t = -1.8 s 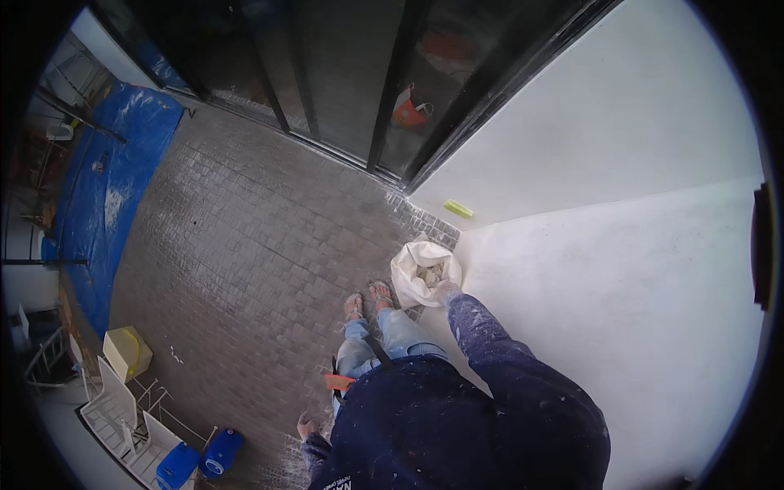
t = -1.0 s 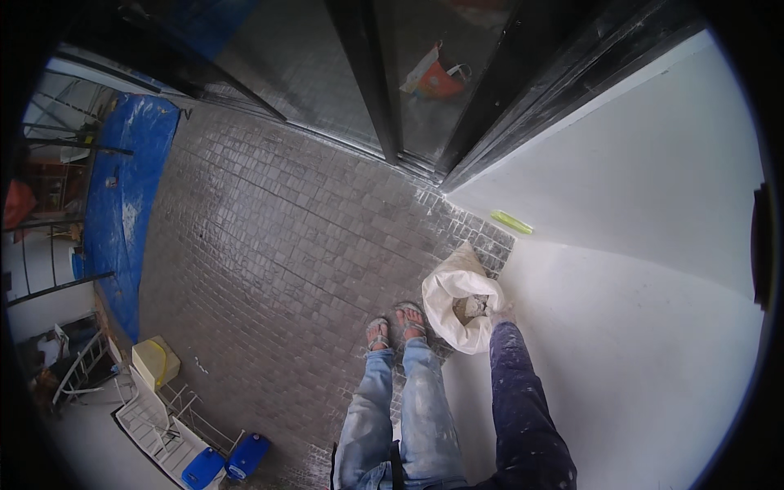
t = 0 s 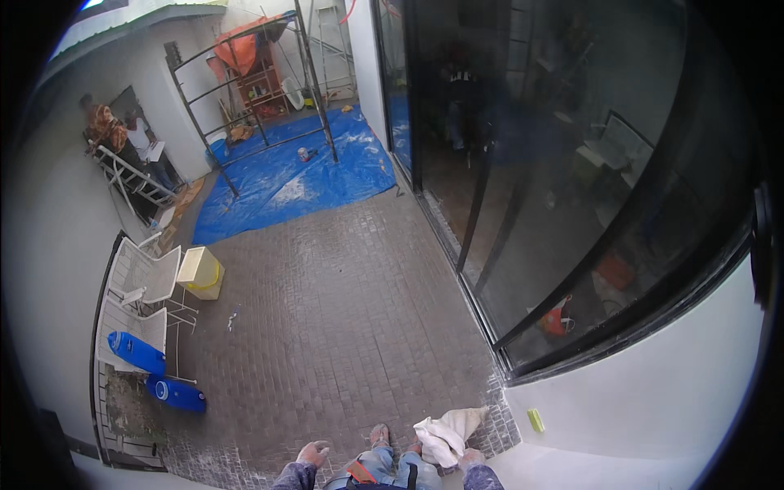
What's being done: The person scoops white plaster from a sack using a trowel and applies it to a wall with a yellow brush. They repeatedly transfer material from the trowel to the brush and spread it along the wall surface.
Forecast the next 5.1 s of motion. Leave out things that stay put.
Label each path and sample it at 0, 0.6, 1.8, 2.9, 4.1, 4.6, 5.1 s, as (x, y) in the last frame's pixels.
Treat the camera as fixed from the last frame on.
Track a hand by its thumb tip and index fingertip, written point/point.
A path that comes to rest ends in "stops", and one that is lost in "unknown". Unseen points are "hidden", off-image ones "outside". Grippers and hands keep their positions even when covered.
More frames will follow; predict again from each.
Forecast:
white woven sack: (448, 435) (389, 405) (329, 442) hidden hidden hidden (249, 480)
yellow-handled paintbrush: hidden hidden hidden hidden (456, 103) (450, 195) (223, 459)
left hand: (328, 450)/(327, 445) (400, 452)/(399, 414) (301, 428)/(301, 426) unknown
right hand: (460, 458)/(464, 457) (409, 444)/(414, 441) (477, 459)/(481, 462) (466, 405)/(470, 403) (438, 158)/(447, 166) (436, 178)/(428, 182) (243, 476)/(228, 463)

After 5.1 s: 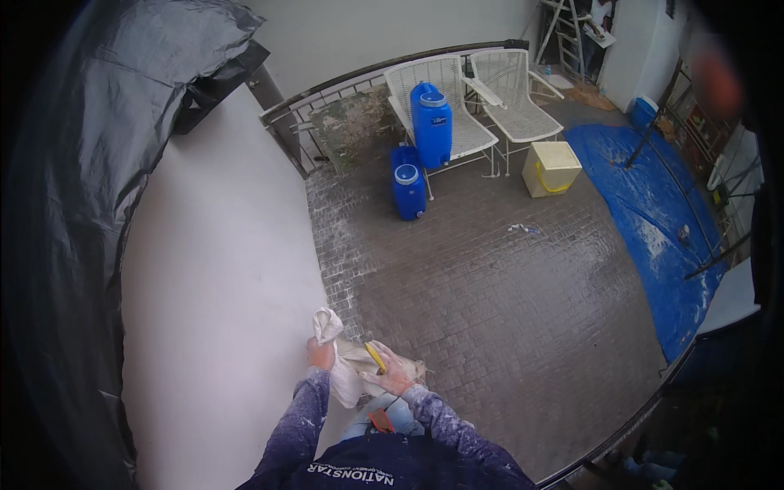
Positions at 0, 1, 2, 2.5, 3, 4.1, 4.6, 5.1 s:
white woven sack: (355, 367) (335, 83) (334, 14) (303, 42) (300, 76) (355, 112) (387, 114) (393, 121)
yellow-handled paintbrush: (377, 360) (346, 87) (317, 30) (310, 17) (311, 68) (353, 92) (264, 90) (252, 109)
left hand: (327, 333)/(322, 339) (303, 91)/(303, 96) (293, 117)/(294, 124) (295, 120)/(295, 125) (301, 122)/(300, 127) (370, 104)/(374, 107) (405, 111)/(413, 112) (419, 118)/(427, 118)
right hand: (362, 375)/(369, 343) (329, 113)/(336, 102) outside (318, 26)/(320, 28) (318, 75)/(320, 78) (361, 96)/(361, 101) (266, 96)/(267, 102) (256, 110)/(253, 115)

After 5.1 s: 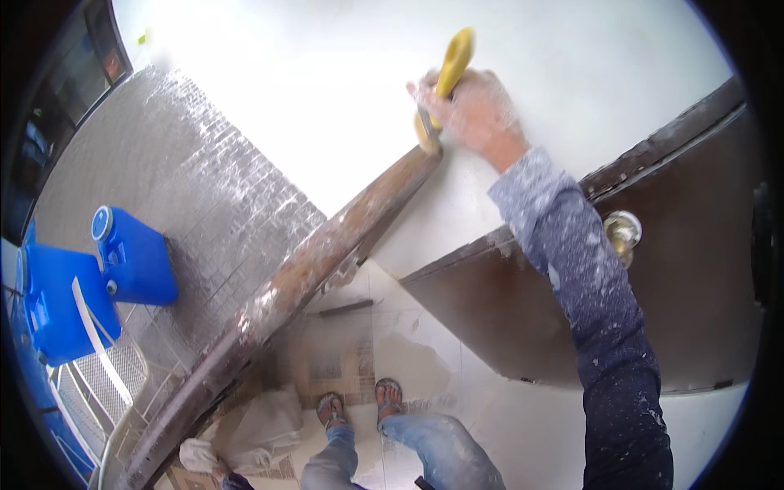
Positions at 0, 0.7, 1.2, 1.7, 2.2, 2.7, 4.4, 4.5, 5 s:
white woven sack: (255, 431) (253, 426) (301, 405) stops
yellow-handled paintbrush: (443, 93) (340, 242) (405, 319) (372, 305) (382, 280) (383, 261) (444, 332) (434, 325) (398, 291)
dark flat metal bar: (345, 307) (345, 307) (348, 306) (330, 331) (285, 350) (292, 355) (301, 351) stops
left hand: (208, 440)/(205, 444) (226, 436)/(213, 443) (330, 329)/(329, 313) (316, 345)/(314, 339) (281, 369)/(271, 362) (286, 373)/(276, 366) (291, 365)/(283, 359) stops
right hand: (415, 93)/(429, 100) (314, 268)/(304, 265) (397, 317)/(400, 317) (369, 306)/(367, 304) (375, 280)/(377, 280) (379, 263)/(383, 262) (439, 338)/(443, 332) (428, 329)/(431, 323) (389, 288)/(393, 286)

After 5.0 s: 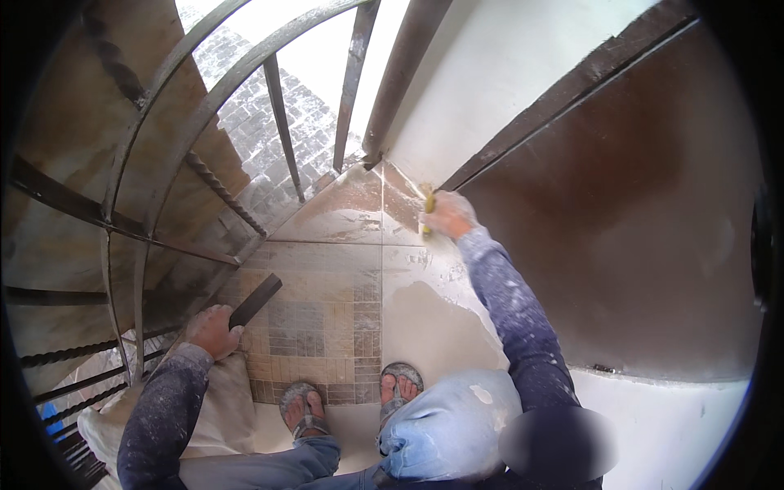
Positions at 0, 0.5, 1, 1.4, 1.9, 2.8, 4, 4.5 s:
yellow-handled paintbrush: (429, 212) (460, 244) (340, 200) (386, 182) (362, 184) (352, 209) (427, 222) (516, 340)
dark flat metal bar: (252, 303) (275, 279) (273, 270) (254, 285) (238, 303) (245, 298) (355, 191) (368, 180)
left hand: (240, 329)/(228, 319) (258, 304)/(247, 293) (257, 297)/(244, 283) (241, 315)/(227, 301) (229, 332)/(214, 318) (235, 327)/(221, 316) (329, 216)/(319, 207) (346, 200)/(337, 190)
right hand: (415, 204)/(421, 204) (458, 247)/(459, 240) (333, 208)/(336, 210) (384, 189)/(387, 189) (357, 184)/(356, 180) (345, 219)/(346, 221) (426, 228)/(422, 219) (514, 348)/(514, 335)

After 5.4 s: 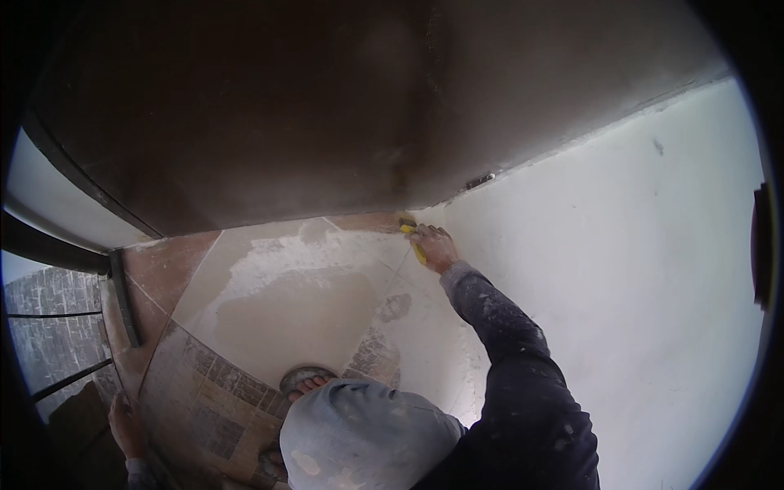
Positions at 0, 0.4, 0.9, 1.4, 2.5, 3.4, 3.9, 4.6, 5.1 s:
yellow-handled paintbrush: (413, 238) (430, 227) (452, 216) (460, 209) (369, 219) (150, 278) (123, 279) (389, 229) (412, 232)
left hand: (131, 402)/(121, 394) (141, 414)/(134, 407) (145, 419)/(138, 413) (153, 425)/(145, 420) (160, 430)/(158, 437) (175, 428)/(169, 433) (179, 441)/(175, 446) (173, 423)/(168, 428) (166, 440)/(160, 446)
right hand: (423, 248)/(412, 240) (434, 236)/(430, 226) (447, 211)/(453, 210) (454, 207)/(460, 209) (364, 228)/(365, 221) (159, 283)/(151, 281) (131, 288)/(128, 282) (380, 242)/(380, 236) (411, 241)/(408, 231)

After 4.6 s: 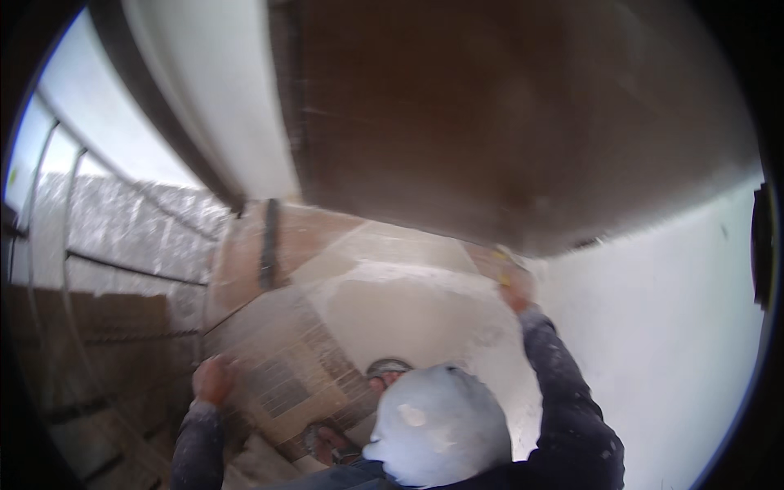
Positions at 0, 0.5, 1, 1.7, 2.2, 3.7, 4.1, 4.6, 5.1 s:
yellow-handled paintbrush: (503, 267) (519, 276) (550, 269) (529, 268) (311, 246) (304, 288) (494, 284) (515, 318) (512, 384)
left hand: (236, 365)/(227, 368) (217, 377)/(205, 380) (223, 377)/(214, 376) (228, 362)/(223, 363) (233, 313)/(227, 314) (208, 290)/(198, 282) (187, 290)/(177, 281) (167, 290)/(156, 273) (185, 304)/(184, 288)
right hand: (493, 276)/(494, 271) (517, 283)/(516, 274) (541, 266)/(542, 265) (520, 265)/(525, 270) (308, 252)/(312, 245) (310, 288)/(310, 285) (482, 291)/(483, 282) (501, 313)/(500, 310) (508, 393)/(508, 386)

